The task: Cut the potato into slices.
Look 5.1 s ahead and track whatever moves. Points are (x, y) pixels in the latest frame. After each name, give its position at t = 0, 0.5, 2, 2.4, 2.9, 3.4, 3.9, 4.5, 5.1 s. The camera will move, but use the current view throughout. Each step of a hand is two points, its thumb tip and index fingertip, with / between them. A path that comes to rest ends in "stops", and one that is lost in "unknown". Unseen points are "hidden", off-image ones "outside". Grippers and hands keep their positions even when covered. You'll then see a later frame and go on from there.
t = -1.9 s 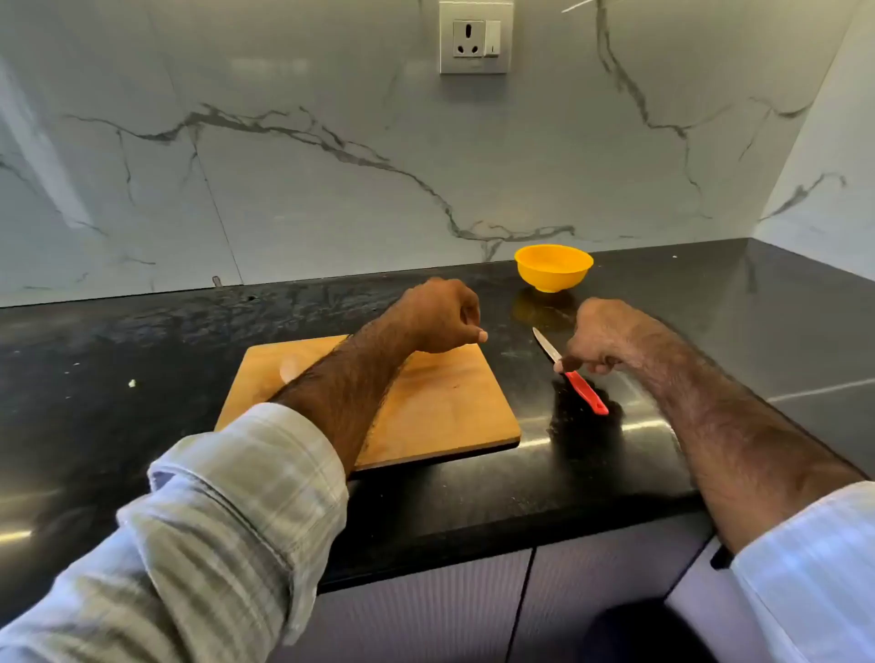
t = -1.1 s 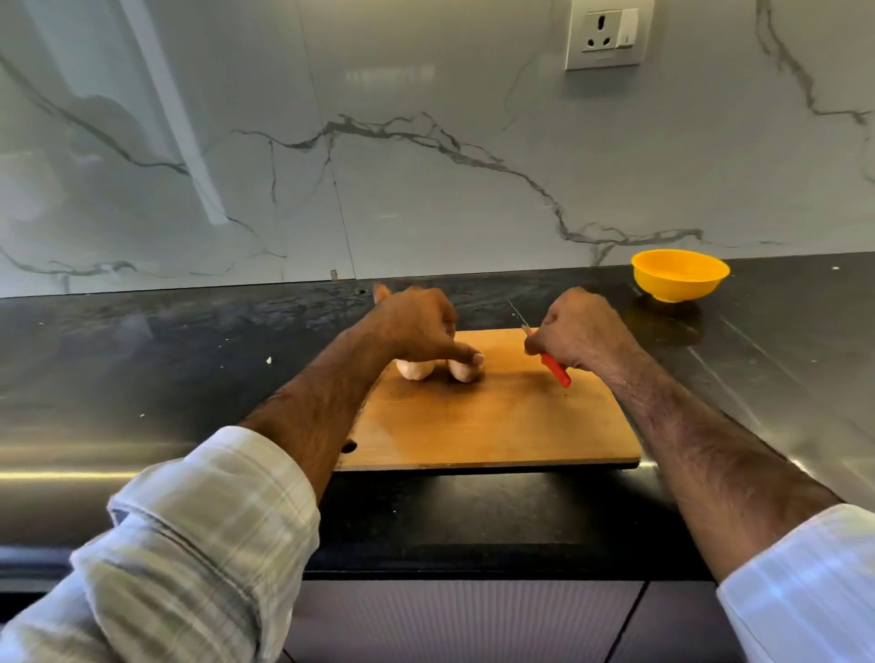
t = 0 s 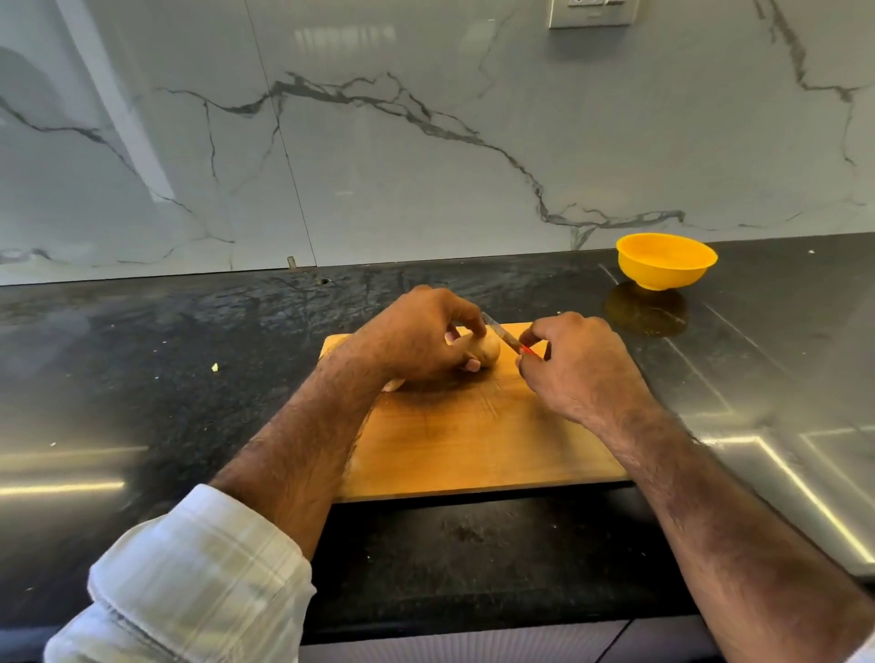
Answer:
small knife with red handle: (522, 349) (521, 368) (509, 354) (506, 369) (513, 354) (502, 351) (515, 382) (502, 356) (510, 383)
right hand: (516, 354)/(520, 338) (516, 376)/(524, 360) (500, 359)/(512, 366) (497, 379)/(508, 373) (506, 359)/(514, 365) (497, 356)/(505, 369) (508, 385)/(513, 380) (494, 361)/(502, 372) (504, 386)/(509, 378)

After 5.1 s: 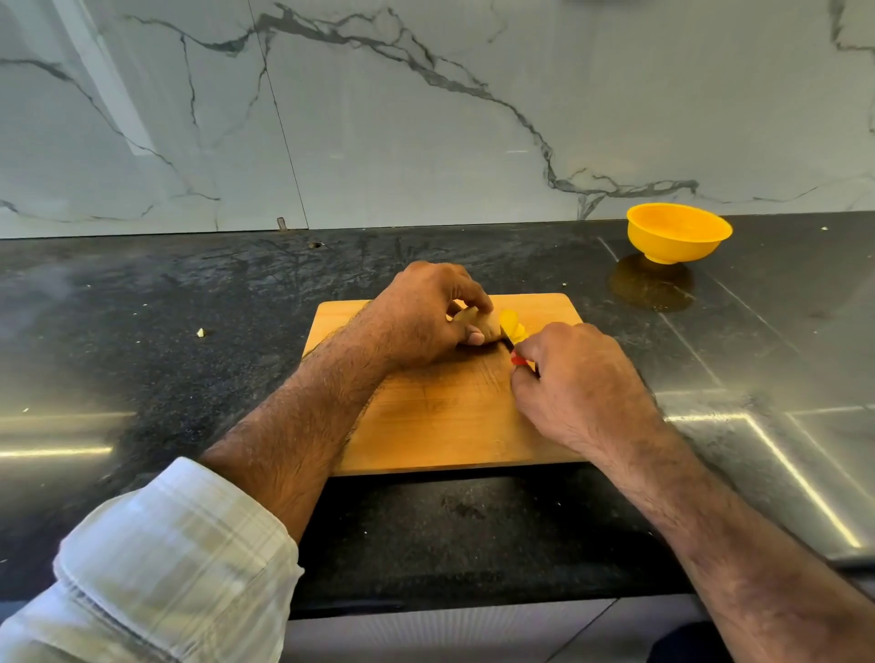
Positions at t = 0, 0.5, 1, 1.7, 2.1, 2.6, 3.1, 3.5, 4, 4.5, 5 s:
small knife with red handle: (515, 355) (506, 330) (508, 358) (496, 326) (502, 362) (497, 333) (487, 330) (501, 367) (495, 339) (484, 333) (500, 363)
left hand: (484, 332)/(490, 306) (483, 331)/(490, 303) (482, 328)/(489, 305) (475, 327)/(485, 309) (476, 325)/(483, 309) (477, 331)/(479, 307) (475, 329)/(480, 313) (472, 328)/(477, 306) (470, 328)/(473, 311) (471, 331)/(476, 317) (468, 327)/(475, 309)
right hand: (509, 358)/(513, 351) (502, 335)/(509, 346) (503, 364)/(506, 353) (487, 339)/(505, 337) (493, 375)/(510, 370) (488, 337)/(497, 344) (474, 344)/(489, 338) (496, 373)/(500, 364) (482, 342)/(494, 341) (476, 346)/(491, 338) (493, 367)/(500, 361)

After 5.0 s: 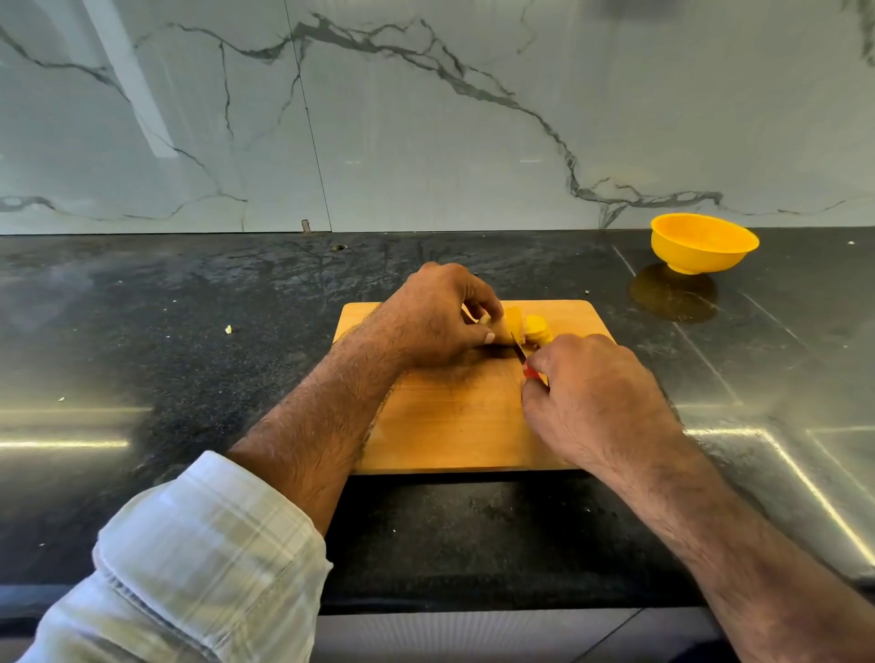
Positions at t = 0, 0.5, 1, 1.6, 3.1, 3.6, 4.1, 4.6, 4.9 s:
small knife with red handle: (528, 368) (519, 342) (518, 341) (513, 358) (509, 336) (527, 348) (513, 343) (508, 337) (515, 368)
right hand: (521, 371)/(527, 365) (505, 345)/(514, 341) (505, 343)/(512, 334) (506, 365)/(522, 358) (497, 355)/(513, 345) (518, 354)/(525, 345) (499, 361)/(512, 344) (496, 355)/(512, 346) (507, 388)/(517, 368)

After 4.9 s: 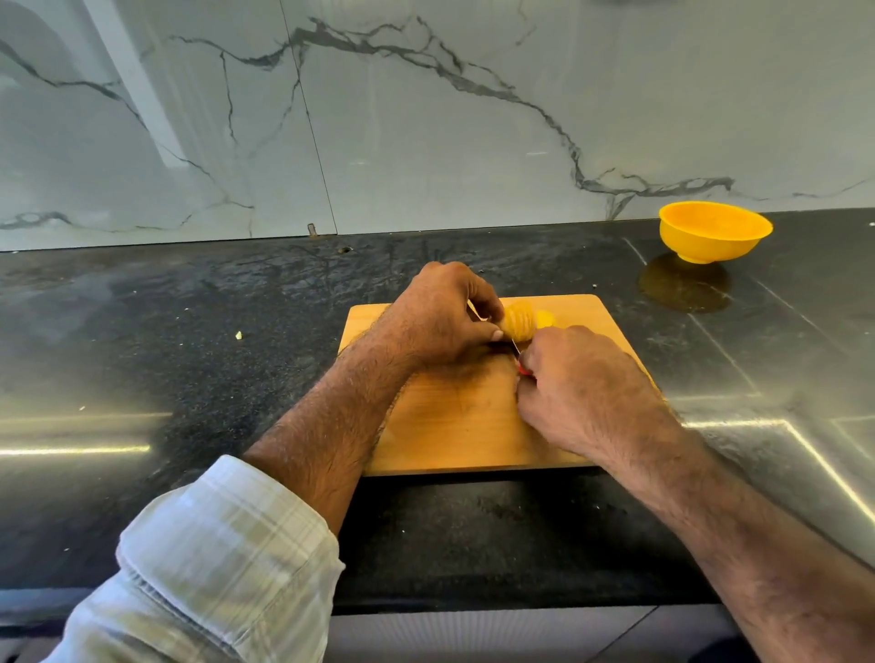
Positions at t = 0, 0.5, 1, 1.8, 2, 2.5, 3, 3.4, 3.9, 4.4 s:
small knife with red handle: (521, 365) (515, 342) (504, 333) (524, 336) (515, 342) (506, 336) (511, 356) (520, 351) (514, 342) (513, 341)
right hand: (513, 386)/(523, 366) (505, 353)/(514, 338) (494, 351)/(504, 330) (516, 340)/(517, 335) (504, 350)/(512, 341) (496, 353)/(509, 340) (506, 370)/(511, 348) (508, 355)/(514, 344) (502, 345)/(509, 326) (502, 347)/(511, 336)

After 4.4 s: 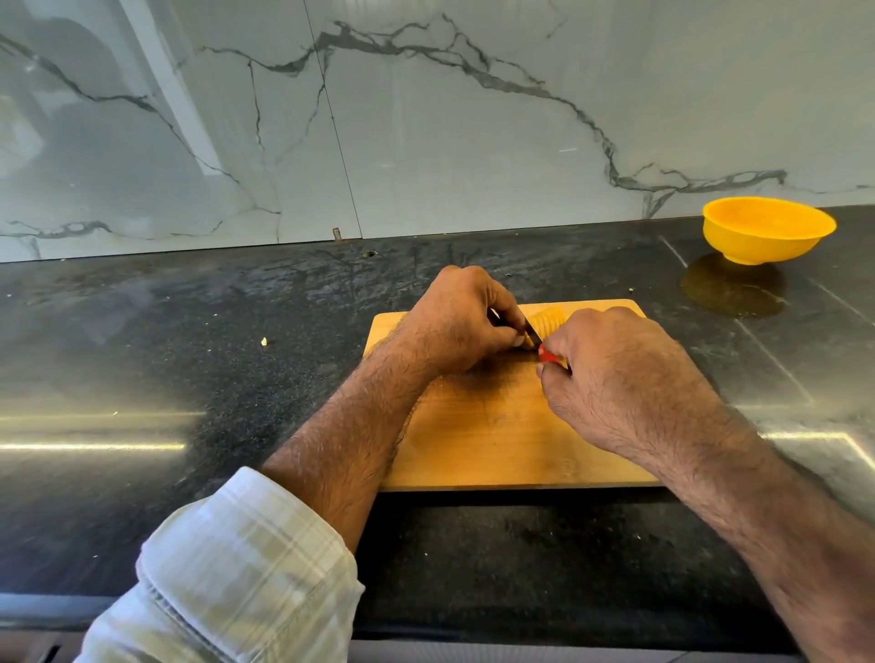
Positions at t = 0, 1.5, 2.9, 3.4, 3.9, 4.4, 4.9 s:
small knife with red handle: (543, 351) (574, 352) (555, 364) (539, 351) (555, 371) (556, 353) (560, 355)
left hand: (519, 332)/(523, 326) (509, 334)/(517, 329) (514, 332)/(524, 323) (518, 335)/(524, 327) (514, 336)/(520, 331) (514, 326)/(507, 325) (518, 310)/(535, 309)
right hand: (531, 358)/(540, 345) (569, 358)/(565, 357) (547, 367)/(548, 352) (532, 365)/(538, 349) (546, 379)/(554, 364) (547, 354)/(546, 349) (553, 361)/(552, 343)

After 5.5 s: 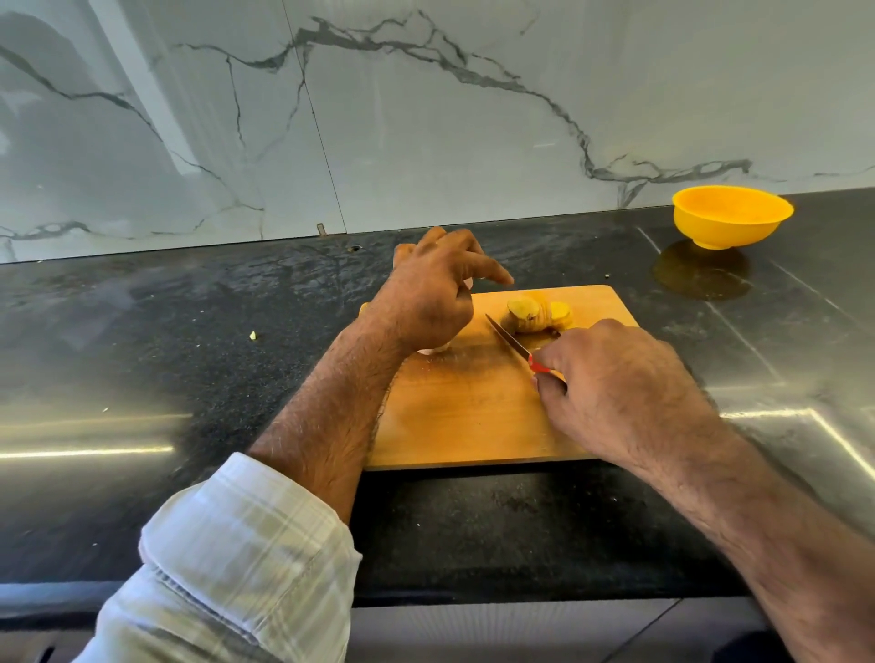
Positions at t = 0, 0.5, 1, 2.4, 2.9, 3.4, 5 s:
small knife with red handle: (533, 361) (523, 349) (516, 354) (499, 338) (497, 346) (495, 354) (498, 331)
small brown potato: (433, 347) (427, 334) (447, 320) (458, 328) stops
left hand: (456, 285)/(512, 276) (456, 312)/(423, 300) (450, 329)/(447, 299) (464, 343)/(478, 307) stops
right hand: (525, 366)/(529, 357) (515, 354)/(517, 341) (501, 360)/(511, 347) (498, 348)/(513, 362) unknown

